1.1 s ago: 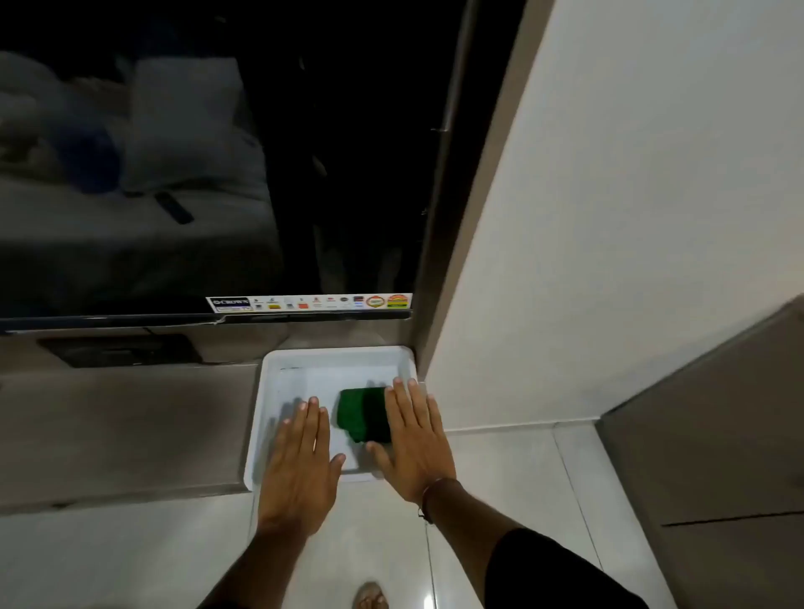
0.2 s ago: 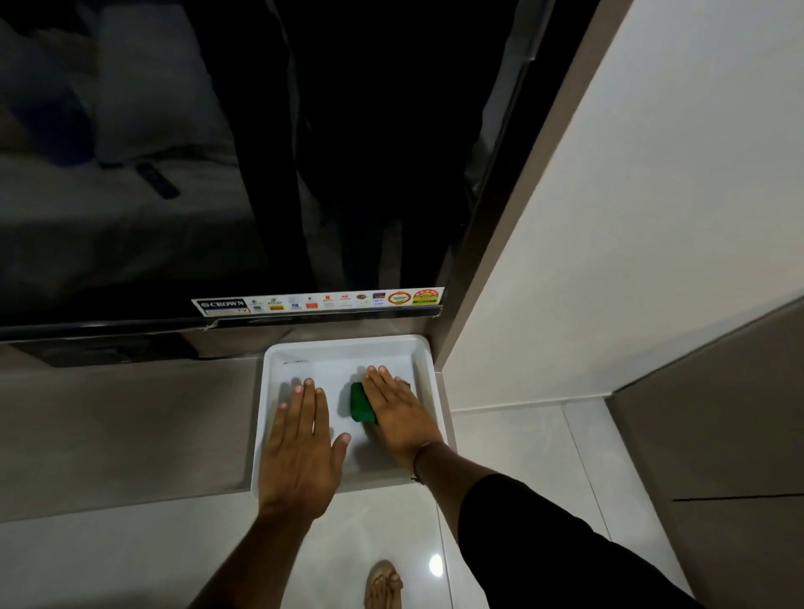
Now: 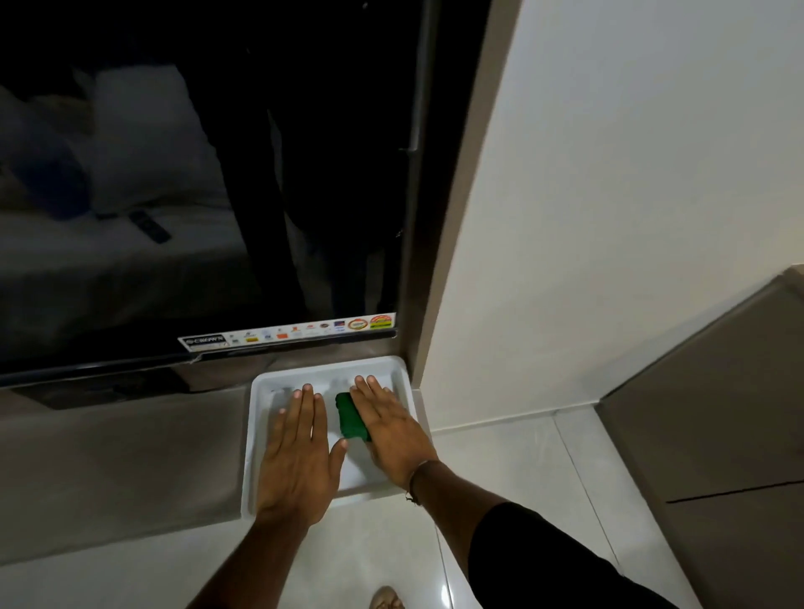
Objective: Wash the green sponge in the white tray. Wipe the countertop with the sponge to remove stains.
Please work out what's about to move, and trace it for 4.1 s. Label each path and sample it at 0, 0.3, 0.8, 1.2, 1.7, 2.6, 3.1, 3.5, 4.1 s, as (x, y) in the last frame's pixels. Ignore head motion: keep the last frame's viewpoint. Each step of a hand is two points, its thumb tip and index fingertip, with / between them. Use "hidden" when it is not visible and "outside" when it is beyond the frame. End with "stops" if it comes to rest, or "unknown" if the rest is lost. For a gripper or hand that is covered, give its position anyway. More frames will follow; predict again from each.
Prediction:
green sponge: (354, 416) (504, 412) outside outside outside outside outside outside outside
left hand: (351, 435)/(320, 399) (487, 430)/(452, 381) outside outside outside outside outside outside outside
right hand: (367, 430)/(359, 381) (518, 428)/(518, 377) outside outside outside outside outside outside outside

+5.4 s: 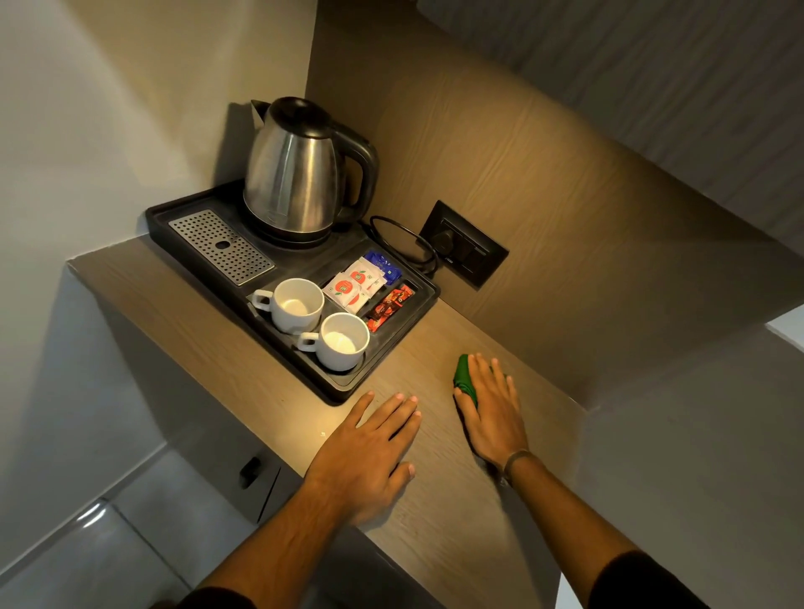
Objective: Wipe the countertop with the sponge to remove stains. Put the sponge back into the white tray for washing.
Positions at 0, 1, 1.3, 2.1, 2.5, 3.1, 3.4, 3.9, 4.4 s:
green sponge: (465, 375) (507, 425) (507, 450) (481, 432) (401, 499) outside hidden hidden hidden
left hand: (415, 459)/(419, 410) (415, 460)/(420, 410) (413, 460)/(418, 410) (415, 460)/(418, 409) (299, 522)/(299, 444) unknown
right hand: (464, 387)/(477, 356) (505, 429)/(516, 396) (502, 468)/(511, 427) (471, 450)/(481, 408) (400, 540)/(418, 469) outside unknown

